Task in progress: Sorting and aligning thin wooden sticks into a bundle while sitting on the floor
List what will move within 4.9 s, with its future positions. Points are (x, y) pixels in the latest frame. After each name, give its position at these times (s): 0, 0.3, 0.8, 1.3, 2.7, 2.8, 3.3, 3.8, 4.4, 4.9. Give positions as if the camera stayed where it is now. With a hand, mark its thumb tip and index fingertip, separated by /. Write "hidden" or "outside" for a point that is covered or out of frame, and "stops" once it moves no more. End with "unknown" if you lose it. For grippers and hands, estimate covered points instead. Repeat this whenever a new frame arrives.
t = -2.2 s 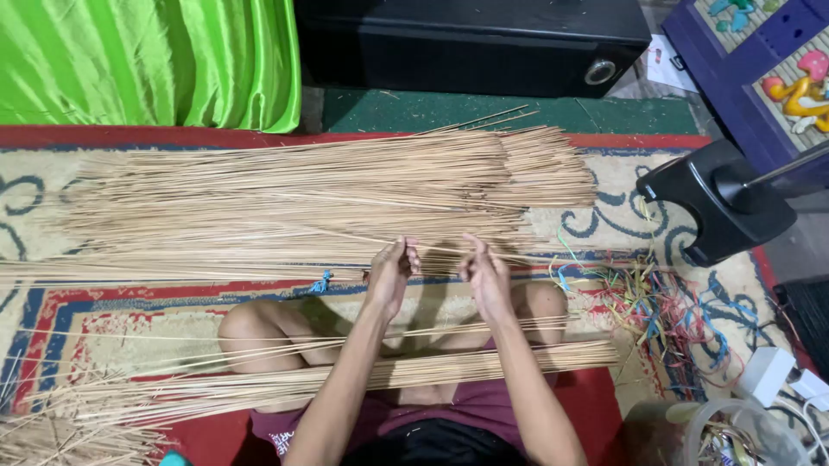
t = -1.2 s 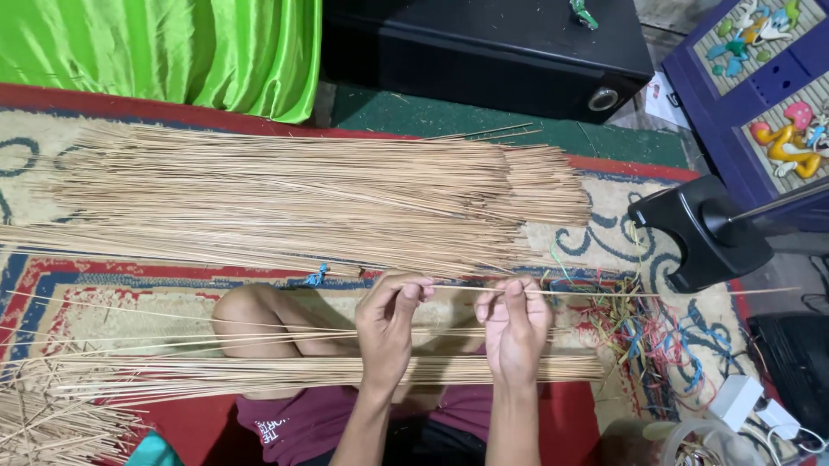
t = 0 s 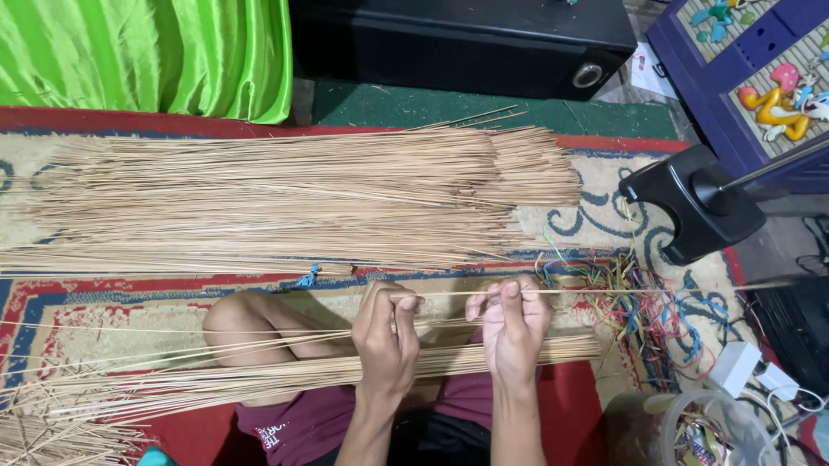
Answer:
single thin wooden stick: (622, 290) (613, 288) (596, 302) (567, 312) (518, 302) (520, 298) (455, 303) (429, 292) (418, 297) (384, 294)
left hand: (406, 295)/(415, 307) (396, 296)/(423, 299) (418, 295)/(434, 295) (405, 288)/(417, 300) (431, 299)/(434, 298) (408, 289)/(414, 293) (416, 298)/(421, 303) (366, 286)/(371, 291) (387, 292)/(391, 298) (387, 291)/(391, 297)
right hand: (510, 285)/(499, 294) (483, 296)/(472, 282) (461, 295)/(465, 265) (484, 302)/(467, 294) (466, 297)/(459, 282) (485, 292)/(478, 273) (468, 298)/(462, 277) (500, 289)/(497, 274) (481, 294)/(487, 272) (484, 290)/(490, 266)

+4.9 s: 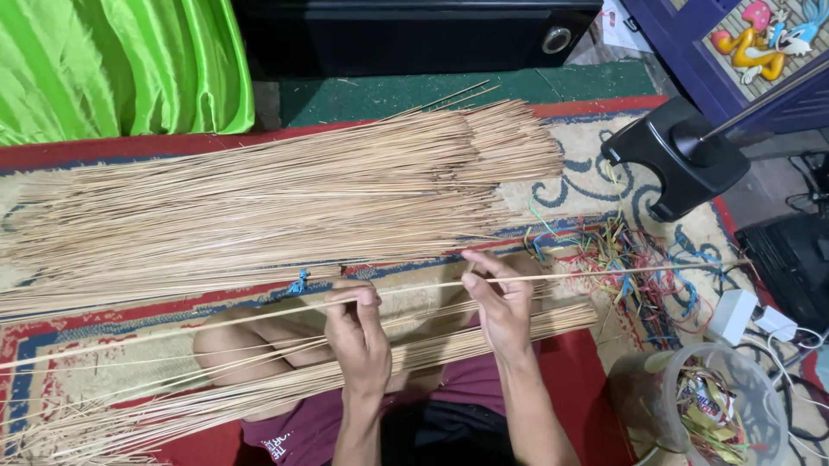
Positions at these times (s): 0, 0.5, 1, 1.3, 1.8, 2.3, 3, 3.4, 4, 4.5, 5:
single thin wooden stick: (363, 296) (334, 305) (318, 304) (309, 293) (294, 298) (283, 296) (254, 322) (245, 318) (206, 308) (223, 308) (201, 296)
left hand: (363, 294)/(369, 298) (362, 295)/(367, 301) (368, 291)/(373, 297) (357, 282)/(359, 285) (361, 282)/(368, 286) (334, 286)/(345, 304) (372, 299)/(377, 290) (370, 295)/(377, 284) (371, 289)/(386, 281) (348, 289)/(358, 284) (376, 284)/(382, 272)
right hand: (465, 278)/(469, 252) (472, 279)/(473, 248) (460, 278)/(458, 253) (473, 260)/(468, 246) (476, 264)/(463, 249) (463, 294)/(454, 286) (459, 281)/(444, 286) (477, 279)/(464, 276) (474, 289)/(464, 265) (479, 281)/(472, 274) (464, 268)/(459, 263)

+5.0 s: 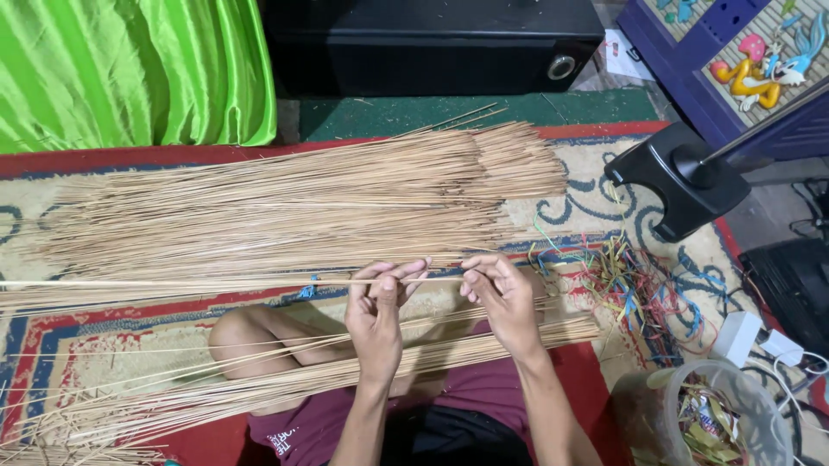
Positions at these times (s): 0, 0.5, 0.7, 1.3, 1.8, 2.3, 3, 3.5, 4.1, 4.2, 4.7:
single thin wooden stick: (227, 282) (217, 281) (221, 286) (260, 279) (262, 277) (247, 294) (246, 322) (246, 347) (264, 358) (272, 344) (288, 302)
left hand: (386, 279)/(391, 269) (387, 275)/(399, 267) (381, 277)/(392, 268) (407, 276)/(417, 267) (393, 279)/(402, 275) (397, 284)/(410, 283) (394, 286)/(408, 280) (390, 274)/(403, 265) (406, 278)/(418, 265) stops
right hand: (468, 270)/(463, 266) (457, 282)/(453, 273) (484, 266)/(468, 276) (493, 263)/(495, 296) (475, 294)/(474, 278) (455, 279)/(449, 283) (451, 289)/(449, 286) (449, 307)/(442, 308) (476, 252)/(463, 227) (467, 248)/(463, 242) (475, 254)/(467, 257)

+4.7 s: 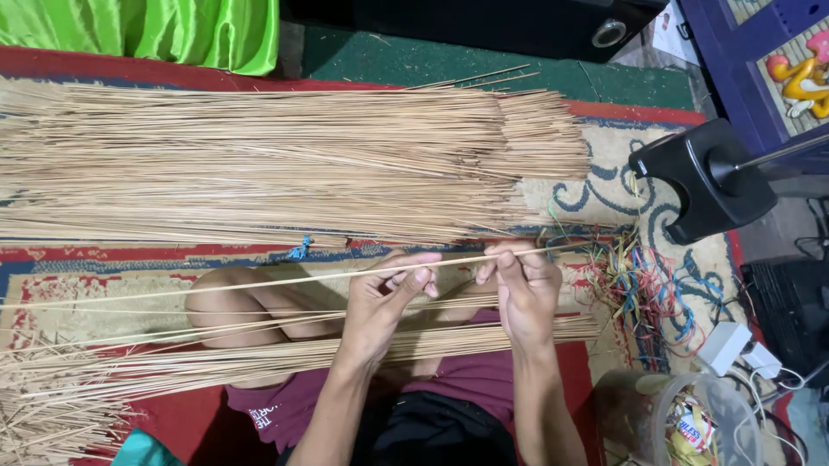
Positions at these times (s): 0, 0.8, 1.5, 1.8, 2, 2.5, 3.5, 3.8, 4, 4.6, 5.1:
single thin wooden stick: (285, 282) (274, 249) (247, 265) (260, 275) (264, 281) (256, 274) (242, 265) (252, 285) (251, 279) (257, 272) (259, 272)
left hand: (426, 273)/(435, 254) (421, 259)/(429, 244) (407, 256)/(409, 246) (411, 268)/(414, 258) (416, 276)/(420, 264) (403, 272)/(410, 265) (401, 266)/(408, 260) (408, 267)/(414, 265) stops
right hand: (504, 250)/(492, 252) (514, 247)/(502, 246) (531, 270)/(536, 226) (547, 266)/(530, 261) (547, 278)/(536, 276) (538, 295)/(544, 242) (526, 277)/(513, 274) (522, 271)/(511, 274) (508, 279)/(495, 282) (478, 306)/(471, 307) (446, 325)/(450, 332)

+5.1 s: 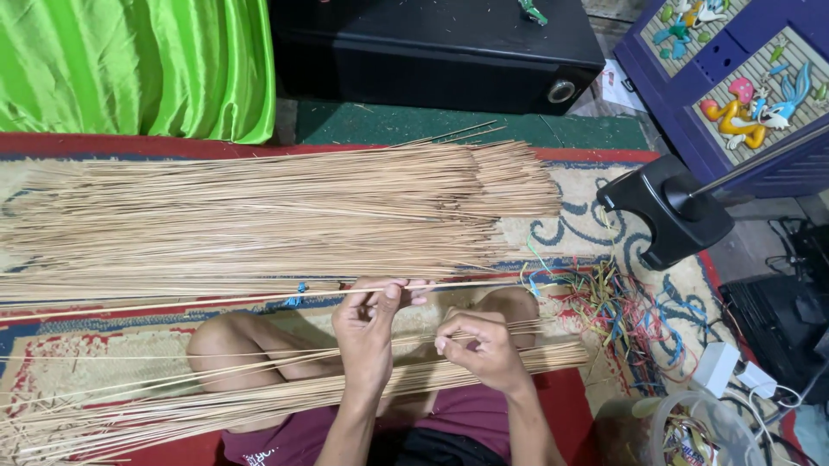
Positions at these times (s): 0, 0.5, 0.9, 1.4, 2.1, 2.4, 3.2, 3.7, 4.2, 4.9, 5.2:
single thin wooden stick: (266, 296) (251, 304) (247, 278) (265, 278) (269, 307) (263, 306) (239, 277) (229, 267) (249, 244) (261, 294) (262, 298)
left hand: (395, 286)/(403, 284) (397, 289)/(401, 284) (376, 281)/(378, 306) (380, 289)/(397, 304) (370, 294)/(398, 292) (355, 293)/(384, 290) (378, 281)/(405, 281) (405, 285)/(406, 304) (333, 286)/(348, 304) (419, 290)/(430, 287) (366, 287)/(389, 279)
right hand: (434, 340)/(438, 347) (490, 284)/(474, 299) (466, 305)/(455, 292) (511, 283)/(496, 282) (496, 284)/(489, 290) (472, 289)/(465, 285) (482, 287)/(472, 287) (473, 287)/(461, 290) (501, 277)/(493, 278) (454, 298)/(437, 294) (448, 297)/(440, 296)

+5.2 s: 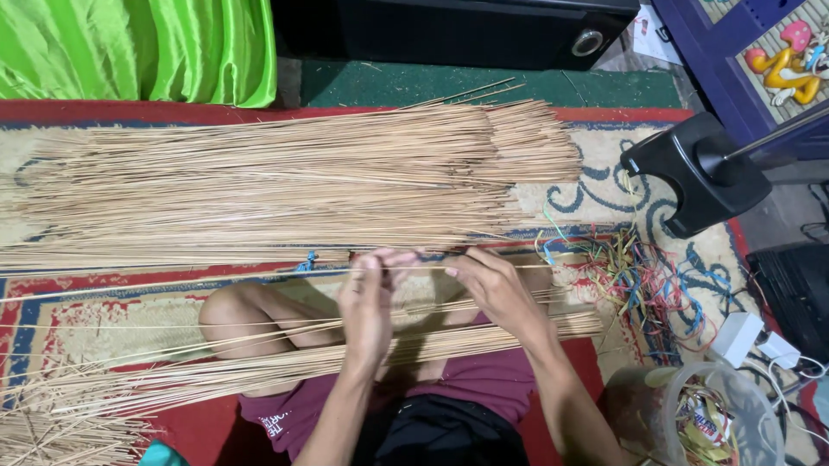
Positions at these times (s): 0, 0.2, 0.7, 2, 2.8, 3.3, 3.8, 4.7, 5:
single thin wooden stick: (259, 274) (281, 257) (304, 314) hidden hidden hidden hidden hidden hidden
small bunch of thin wooden sticks: (295, 329) (295, 329) (295, 329) (309, 335) (307, 345) (308, 337) (310, 328) (301, 304) (299, 305)
left hand: (366, 262)/(390, 253) (179, 255)/(170, 239) (389, 313)/(400, 312) (400, 322)/(398, 318) (400, 344)/(394, 339) (398, 344)/(388, 336) (387, 324)/(384, 326) (374, 300)/(376, 299) (372, 298)/(374, 297)
right hand: (452, 272)/(444, 271) (511, 266)/(500, 258) (486, 292)/(474, 289) (461, 303)/(454, 274) (469, 326)/(466, 319) (470, 312)/(471, 309) (472, 301)/(475, 300) (473, 288)/(468, 283) (476, 291)/(471, 284)

